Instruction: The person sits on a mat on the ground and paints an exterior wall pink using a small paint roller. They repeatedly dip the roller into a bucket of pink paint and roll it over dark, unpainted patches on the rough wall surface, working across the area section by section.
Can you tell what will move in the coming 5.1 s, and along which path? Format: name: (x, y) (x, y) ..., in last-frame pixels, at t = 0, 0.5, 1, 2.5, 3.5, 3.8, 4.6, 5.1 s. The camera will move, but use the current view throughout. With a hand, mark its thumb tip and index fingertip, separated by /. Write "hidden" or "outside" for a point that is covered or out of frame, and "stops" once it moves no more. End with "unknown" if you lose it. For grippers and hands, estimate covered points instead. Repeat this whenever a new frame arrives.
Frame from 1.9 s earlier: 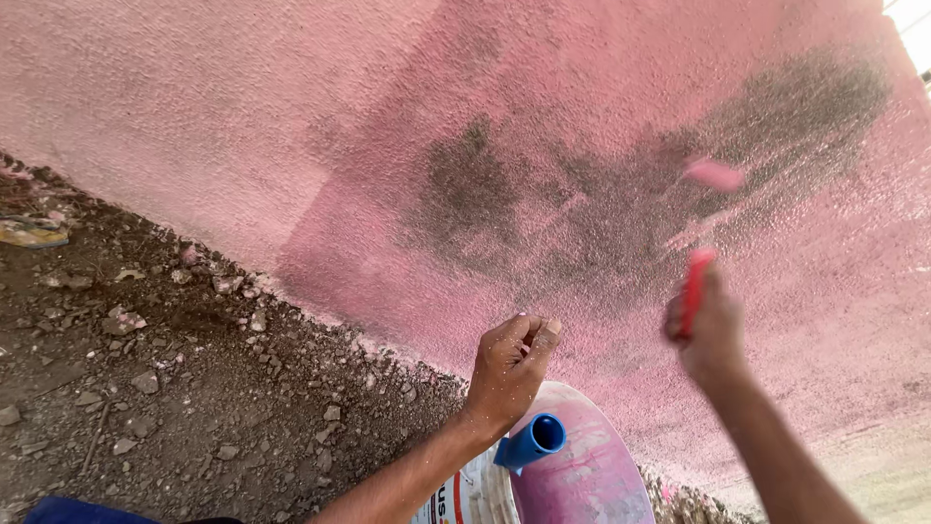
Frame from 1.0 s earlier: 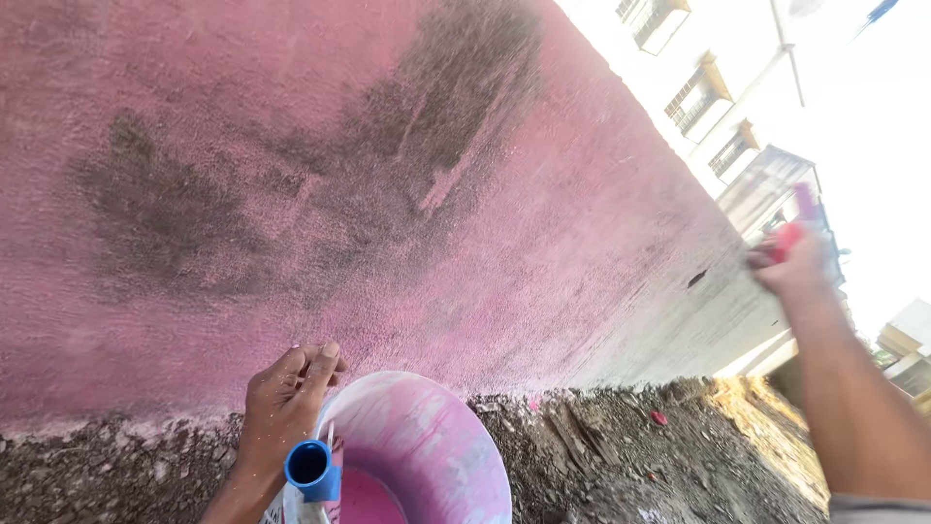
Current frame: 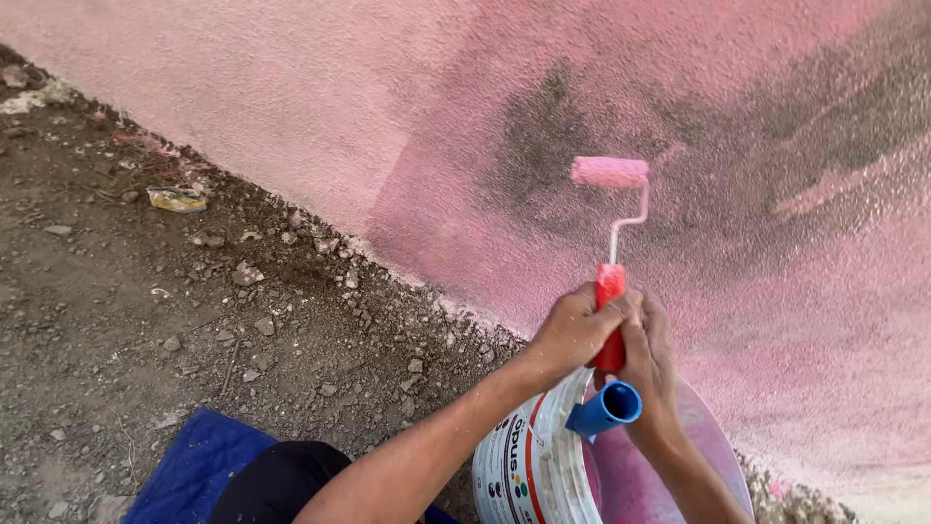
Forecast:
small paint roller with red handle: (614, 253) (595, 253) (568, 226) (541, 188) (527, 160) (507, 197) (522, 271) (533, 250)
left hand: (627, 296)/(630, 311) (606, 281)/(583, 288) (577, 262)/(560, 260) (539, 214)/(524, 230) (529, 191)/(515, 214) (511, 221)/(503, 241) (528, 294)/(520, 309) (536, 278)/(528, 296)
right hand: (636, 320)/(635, 298) (748, 420)/(750, 402) (699, 371)/(685, 363) (682, 365)/(671, 360) (688, 360)/(672, 356) stops

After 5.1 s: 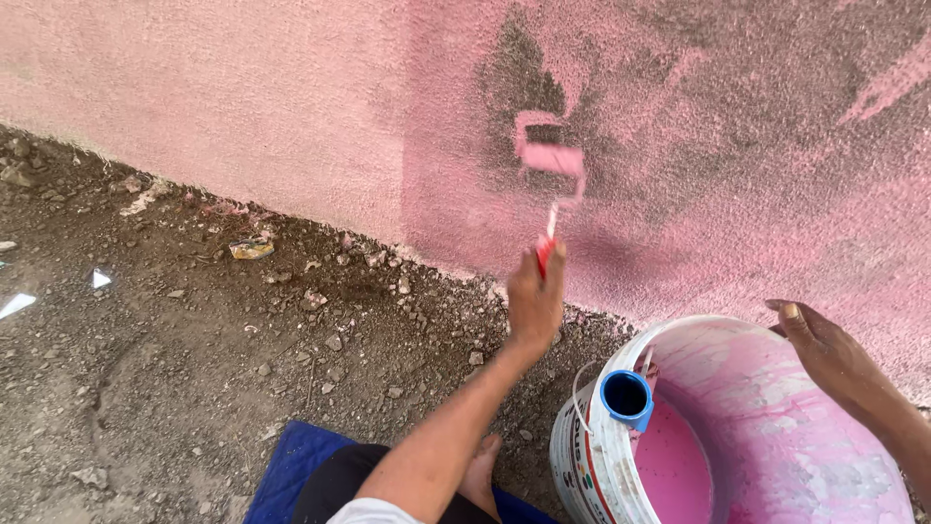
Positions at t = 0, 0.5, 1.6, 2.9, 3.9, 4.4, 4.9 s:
small paint roller with red handle: (551, 221) (532, 195) (531, 202) (521, 187) (530, 185) stops
left hand: (557, 251)/(560, 270) (542, 222)/(541, 231) (546, 215)/(546, 254) (534, 211)/(534, 237) (537, 214)/(540, 230) (532, 206)/(534, 214) (532, 207)/(535, 223)

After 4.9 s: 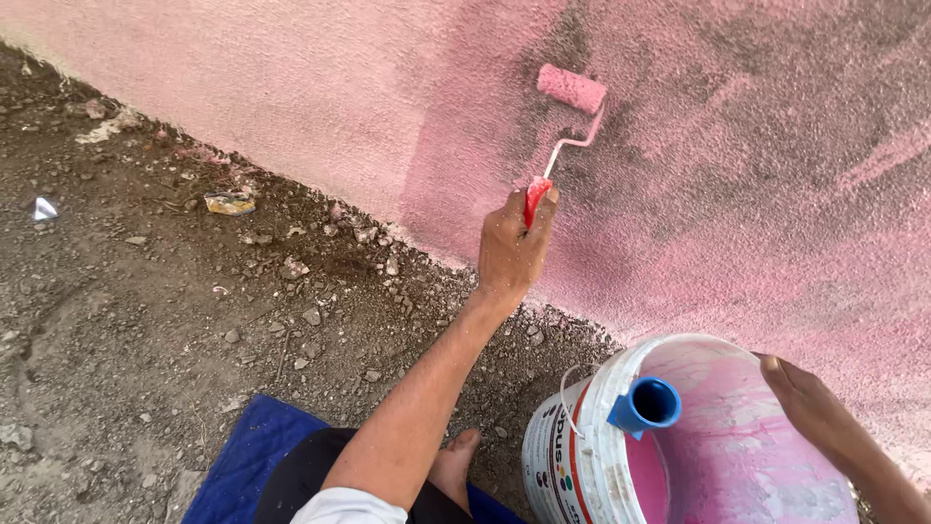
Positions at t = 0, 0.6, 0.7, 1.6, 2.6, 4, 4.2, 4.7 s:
small paint roller with red handle: (550, 164) (550, 159) (553, 149) (549, 123) (563, 144) (567, 176) (526, 164) (523, 139)
left hand: (550, 194)/(547, 213) (552, 187)/(547, 206) (554, 179)/(552, 200) (548, 158)/(553, 176) (569, 187)/(551, 192) (565, 201)/(557, 228) (533, 196)/(538, 222) (530, 167)/(535, 193)

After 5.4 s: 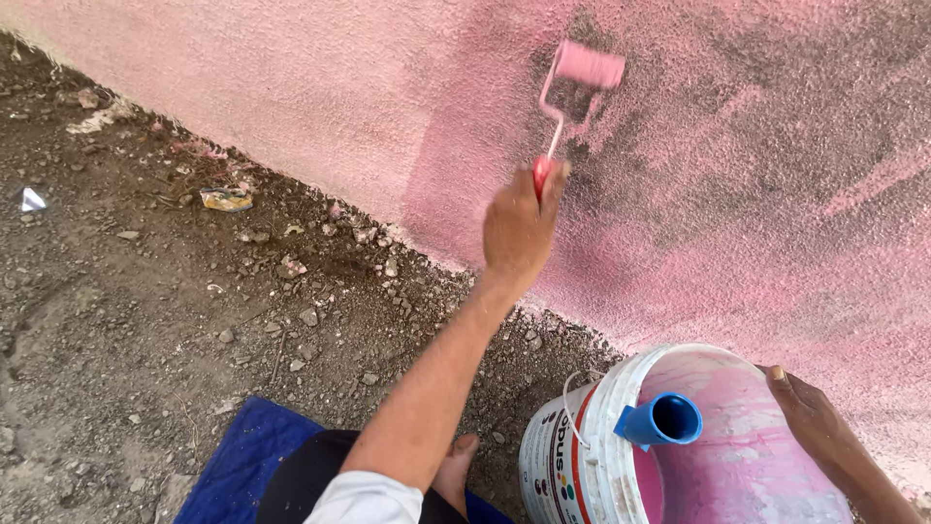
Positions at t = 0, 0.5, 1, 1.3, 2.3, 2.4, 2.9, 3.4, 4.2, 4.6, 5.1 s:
small paint roller with red handle: (554, 141) (550, 137) (548, 163) (556, 229) (574, 235) (577, 238) (550, 147) (574, 188) (541, 171) (561, 198) (564, 182)
left hand: (559, 181)/(541, 197) (558, 174)/(551, 195) (553, 196)/(547, 219) (562, 255)/(556, 274) (584, 252)/(579, 281) (588, 258)/(585, 286) (556, 173)/(557, 205) (584, 217)/(579, 243) (555, 205)/(556, 226) (571, 226)/(564, 249) (564, 214)/(560, 229)

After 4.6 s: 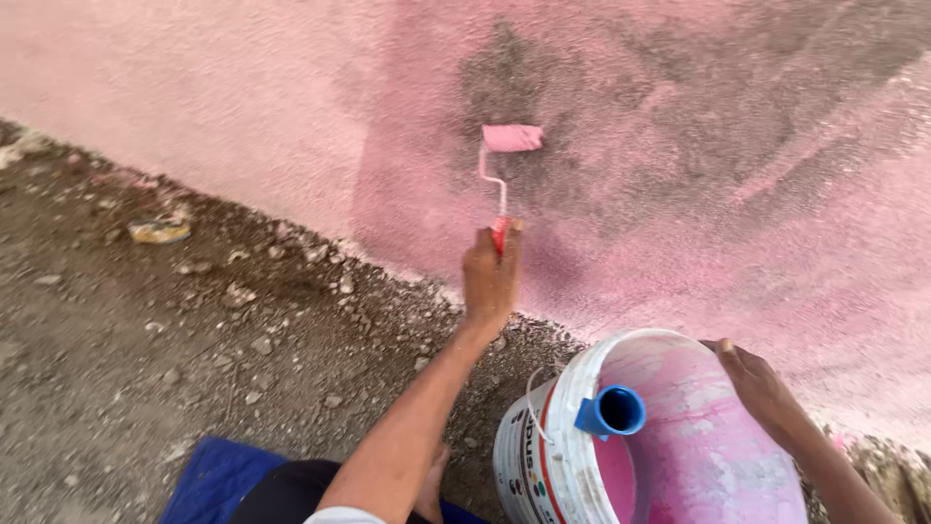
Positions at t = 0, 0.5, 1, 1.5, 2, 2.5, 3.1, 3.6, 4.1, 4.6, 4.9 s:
small paint roller with red handle: (503, 199) (504, 183) (492, 170) (508, 206) (501, 195) (483, 198) (523, 215) (552, 200) (586, 214) (710, 199) outside
left hand: (516, 226)/(513, 249) (506, 215)/(506, 229) (501, 209)/(483, 200) (508, 235)/(490, 216) (505, 232)/(488, 219) (489, 227)/(482, 226) (537, 243)/(519, 251) (569, 233)/(555, 242) (601, 251)/(614, 254) (635, 263)/(635, 237) (620, 251)/(633, 242)
right hand: (726, 342)/(706, 349) (723, 342)/(704, 350) (723, 343)/(704, 351) (721, 342)/(711, 351) (724, 342)/(706, 351) (726, 342)/(700, 352) (728, 345)/(700, 352) (719, 349)/(700, 345) (633, 314)/(622, 287) (704, 270)/(699, 276) outside

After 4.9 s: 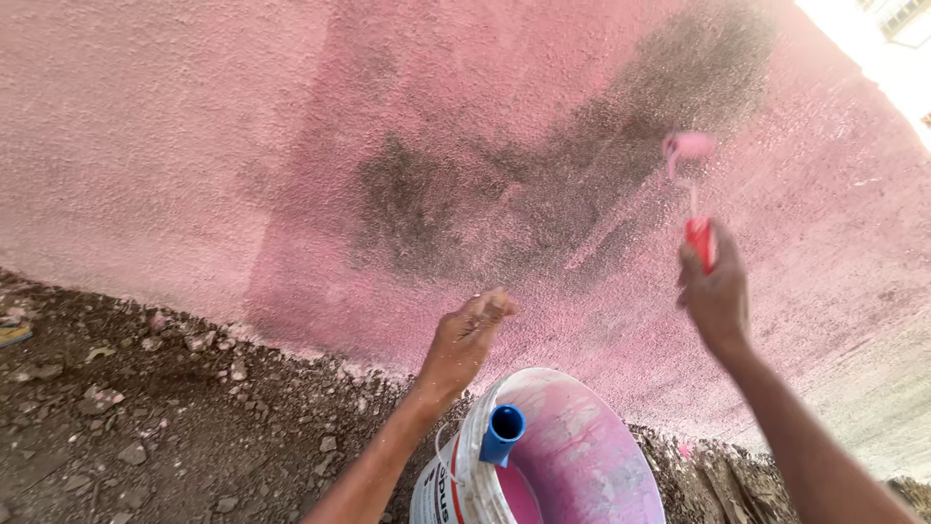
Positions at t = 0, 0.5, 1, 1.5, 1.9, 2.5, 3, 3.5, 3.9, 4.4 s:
small paint roller with red handle: (694, 207) (747, 92) (747, 111) (713, 254) (664, 244) (710, 244) (753, 103) (695, 193) (676, 203) (667, 183)
left hand: (500, 303)/(509, 297) (488, 296)/(502, 319) (494, 299)/(507, 329) (479, 284)/(494, 319) (481, 290)/(494, 317) (475, 283)/(490, 311) (465, 276)/(484, 307) (474, 276)/(491, 307) (470, 273)/(489, 307) (482, 282)/(498, 318)
right hand: (685, 249)/(709, 225) (728, 147)/(761, 107) (741, 157)/(769, 114) (716, 292)/(721, 262) (664, 286)/(683, 258) (706, 281)/(731, 256) (750, 155)/(767, 121) (698, 232)/(711, 204) (678, 245)/(693, 214) (666, 225)/(686, 192)

